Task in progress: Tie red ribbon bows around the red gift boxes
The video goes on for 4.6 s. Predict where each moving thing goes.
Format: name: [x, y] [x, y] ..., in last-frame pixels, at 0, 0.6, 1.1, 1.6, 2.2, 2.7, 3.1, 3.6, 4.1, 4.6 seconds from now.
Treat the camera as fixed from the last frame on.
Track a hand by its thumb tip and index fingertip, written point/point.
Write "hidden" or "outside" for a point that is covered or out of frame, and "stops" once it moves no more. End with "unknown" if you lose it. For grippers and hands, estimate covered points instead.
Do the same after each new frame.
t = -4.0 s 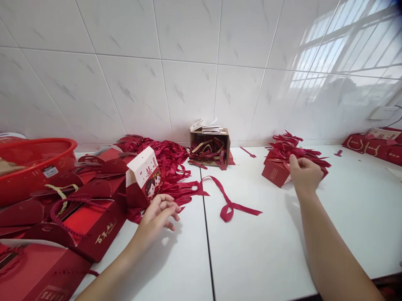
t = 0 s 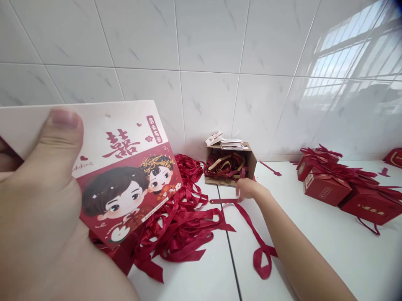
cream and red cartoon couple gift box: hidden hidden [264, 257] hidden [309, 273] [217, 190] [243, 189] [256, 194] [254, 178] [266, 174]
dark red handle strap with gold stud: [225, 201] [215, 191] [283, 195] [351, 249] [339, 230] [334, 208] [266, 188] [285, 199] [278, 200] [239, 157]
right hand: [239, 201]/[236, 197] [212, 191]/[213, 190] [273, 204]/[298, 187] [324, 240]/[357, 229] [328, 207]/[340, 204] [340, 162]/[346, 153] [257, 182]/[263, 181] [266, 174]/[285, 170] [268, 175]/[290, 174] [270, 170]/[293, 167]

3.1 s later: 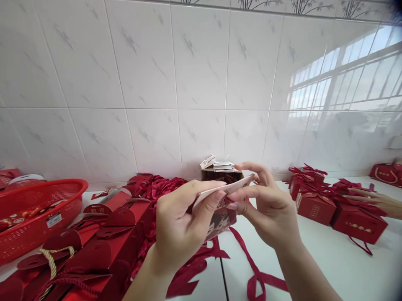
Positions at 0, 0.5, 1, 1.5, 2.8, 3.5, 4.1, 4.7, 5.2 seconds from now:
cream and red cartoon couple gift box: [219, 209] [228, 212] [230, 200] [239, 196] [236, 202] [234, 201] [231, 199] [234, 202] [216, 194]
dark red handle strap with gold stud: [234, 207] [246, 215] [243, 217] [218, 183] [221, 221] [241, 241] [267, 277] [262, 279] [250, 243]
left hand: [220, 196]/[229, 189] [225, 198]/[233, 193] [241, 205]/[215, 175] [203, 191]/[201, 194] [222, 211]/[237, 204] [225, 228]/[247, 227] [236, 246]/[273, 261] [241, 250]/[274, 236] [224, 218]/[247, 220]
right hand: [229, 203]/[230, 202] [236, 196]/[243, 193] [236, 197]/[251, 196] [241, 193]/[255, 190] [238, 221]/[253, 220] [249, 224]/[268, 226] [266, 249]/[296, 253] [265, 251]/[298, 263] [250, 221]/[246, 215]

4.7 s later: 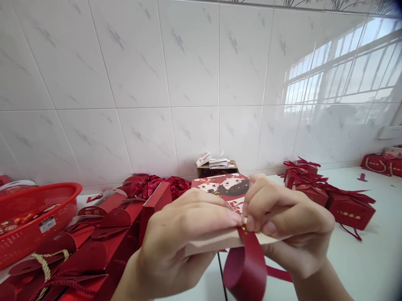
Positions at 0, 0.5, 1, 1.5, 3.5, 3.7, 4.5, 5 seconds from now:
cream and red cartoon couple gift box: [225, 196] [208, 190] [212, 199] [220, 231] [298, 194] stops
dark red handle strap with gold stud: [246, 266] [237, 234] [226, 218] [210, 180] hidden hidden hidden hidden
plain red gift box: [156, 207] [156, 207] [156, 207] [156, 207] [157, 216] [167, 200] [166, 187] [107, 192]
left hand: [228, 241]/[253, 224] [213, 212]/[233, 212] [215, 206]/[220, 189] [215, 186]/[212, 170] [165, 203]/[156, 198] [169, 186]/[159, 173] [158, 159]/[157, 156] [97, 163]/[98, 162]
right hand: [250, 240]/[280, 249] [239, 213]/[233, 207] [233, 206]/[233, 208] [217, 197]/[219, 183] [303, 185]/[329, 178] [277, 170]/[294, 151] [215, 147]/[212, 152] [199, 164]/[199, 159]

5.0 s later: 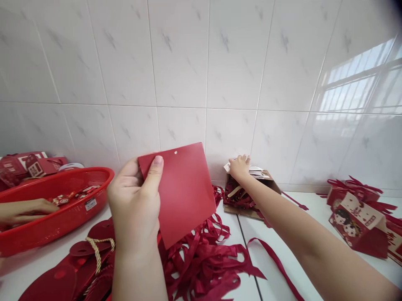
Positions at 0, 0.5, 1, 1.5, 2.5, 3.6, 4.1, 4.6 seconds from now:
plain red gift box: [181, 192] [206, 205] [240, 243] [283, 253] [310, 257] hidden hidden [240, 243]
white wedding couple card: [230, 166] [259, 146] [267, 208] [278, 217] [288, 227] hidden hidden [227, 235]
dark red handle strap with gold stud: hidden hidden hidden hidden hidden [236, 210] [234, 209] [263, 198]
left hand: [162, 157]/[161, 156] [202, 163]/[200, 162] [249, 176]/[246, 181] [264, 179]/[265, 179] [298, 193]/[282, 197] unknown
right hand: [230, 168]/[230, 162] [255, 153]/[267, 135] [283, 215]/[265, 180] [305, 195]/[296, 181] [312, 202]/[314, 200] [245, 217]/[243, 212] [243, 212]/[241, 214] [293, 210]/[287, 209]

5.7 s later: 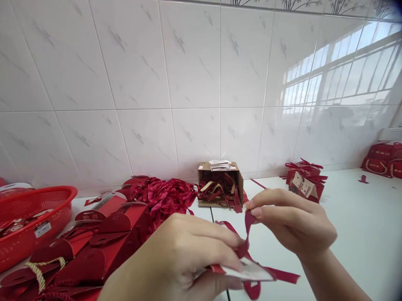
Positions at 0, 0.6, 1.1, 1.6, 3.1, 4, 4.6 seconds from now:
plain red gift box: [242, 272] [218, 287] [261, 271] [257, 276] [235, 226] [253, 212] [251, 222]
white wedding couple card: [248, 271] [249, 293] [272, 272] [267, 252] [237, 219] [251, 210] [248, 224]
dark red handle strap with gold stud: [247, 230] [279, 260] [305, 277] [325, 286] [217, 257] [214, 190] [213, 218]
left hand: [242, 273]/[252, 278] [234, 299]/outside [252, 278]/[299, 292] [263, 272]/[302, 254] [243, 207]/[247, 201] [205, 188]/[181, 169] [229, 212]/[241, 202]
right hand: [260, 212]/[252, 220] [279, 229]/[277, 234] [287, 228]/[296, 230] [305, 239]/[313, 235] [249, 210]/[246, 217] [254, 197]/[272, 203] [242, 233]/[263, 225]

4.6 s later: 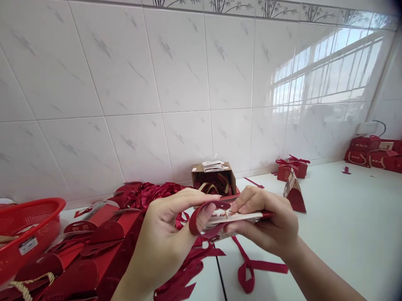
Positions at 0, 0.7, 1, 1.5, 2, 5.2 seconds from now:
left hand: [214, 210]/[224, 200] [216, 221]/[234, 216] [222, 233]/[233, 224] [213, 228]/[234, 231] [227, 238]/[234, 233] [209, 204]/[204, 203]
right hand: [227, 228]/[244, 220] [231, 225]/[246, 218] [240, 231]/[251, 219] [241, 230]/[231, 210] [245, 223]/[246, 231] [252, 190]/[250, 192]

